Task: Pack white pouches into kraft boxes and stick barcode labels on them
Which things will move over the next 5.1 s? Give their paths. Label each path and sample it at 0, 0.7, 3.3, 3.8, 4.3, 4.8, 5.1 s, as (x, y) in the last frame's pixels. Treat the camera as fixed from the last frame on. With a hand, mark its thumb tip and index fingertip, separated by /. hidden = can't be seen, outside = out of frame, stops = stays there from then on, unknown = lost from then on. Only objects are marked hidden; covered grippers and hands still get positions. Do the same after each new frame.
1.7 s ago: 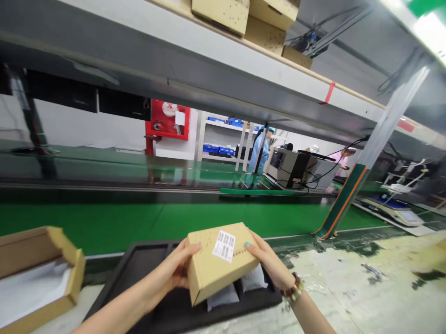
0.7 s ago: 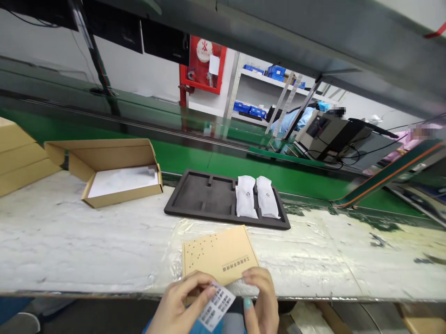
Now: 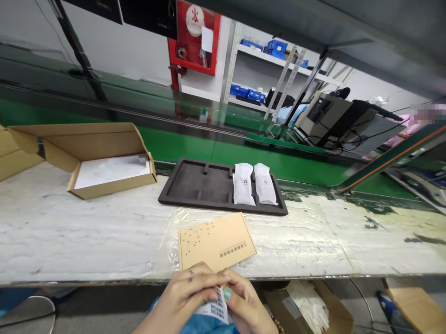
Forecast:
kraft cardboard box: (216, 243) (216, 243) (183, 260) (213, 265) stops
white barcode label: (217, 307) (209, 304) (231, 286) (230, 285) (224, 289) stops
left hand: (217, 290)/(229, 278) (214, 304)/(204, 313) (167, 269)/(169, 258) (201, 277)/(193, 262) stops
right hand: (227, 296)/(223, 297) (231, 295)/(225, 296) outside/(203, 289) (243, 267)/(245, 273) (240, 272)/(242, 281) (240, 271)/(241, 279) (240, 270)/(241, 277)

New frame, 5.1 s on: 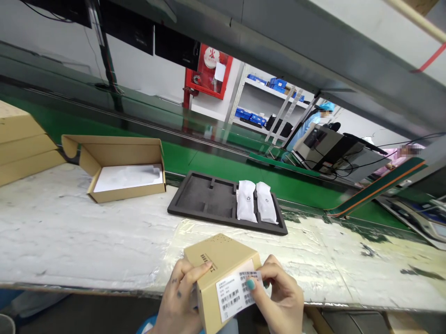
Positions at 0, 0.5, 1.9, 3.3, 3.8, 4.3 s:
kraft cardboard box: (221, 275) (221, 274) (299, 259) (327, 254) stops
kraft cardboard box with white insert: (125, 172) (125, 172) hidden hidden hidden (215, 246)
white pouch: (246, 201) (246, 201) (246, 201) (246, 201) (245, 198) (301, 269)
left hand: (213, 287)/(208, 266) (211, 285)/(208, 266) (316, 318)/(348, 325) unknown
right hand: (252, 277)/(253, 285) (251, 276)/(251, 285) (358, 299)/(362, 297) (293, 229)/(294, 220) (244, 196)/(248, 193) (292, 270)/(303, 260)

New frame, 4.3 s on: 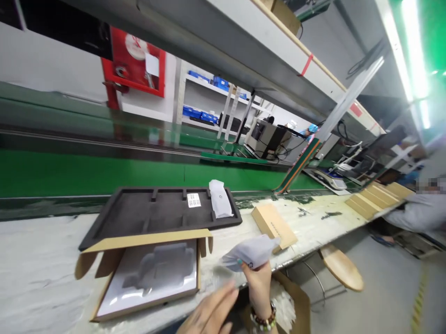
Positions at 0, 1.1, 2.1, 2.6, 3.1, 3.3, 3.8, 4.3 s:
kraft cardboard box with white insert: (148, 274) (148, 274) (148, 274) (156, 268) (166, 274) (166, 273) (149, 277) (152, 299)
white pouch: (251, 252) (248, 264) (249, 270) (172, 314) (148, 282) (149, 280) (149, 281) hidden
right hand: (241, 258)/(252, 244) (254, 258)/(253, 262) (254, 270)/(260, 261) (198, 311)/(187, 306) (164, 262)/(155, 263) (161, 258)/(151, 266) (206, 250)/(218, 223) (196, 315)/(194, 281)

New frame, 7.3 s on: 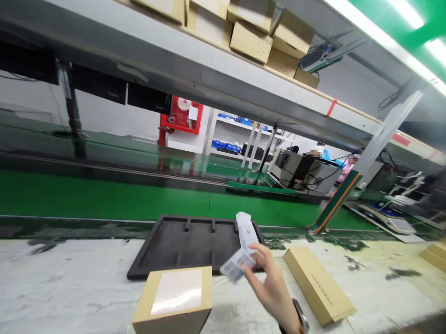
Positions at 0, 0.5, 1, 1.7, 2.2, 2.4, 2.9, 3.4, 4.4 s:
kraft cardboard box with white insert: (174, 302) (174, 302) (174, 302) (174, 302) (178, 302) outside outside stops
white barcode label: (238, 263) outside outside outside (250, 326) (213, 332) outside outside outside
right hand: (246, 264)/(247, 248) outside outside outside (263, 323)/(272, 305) (225, 310)/(235, 287) (200, 330)/(216, 309) (198, 325)/(213, 311) (205, 320)/(211, 315)

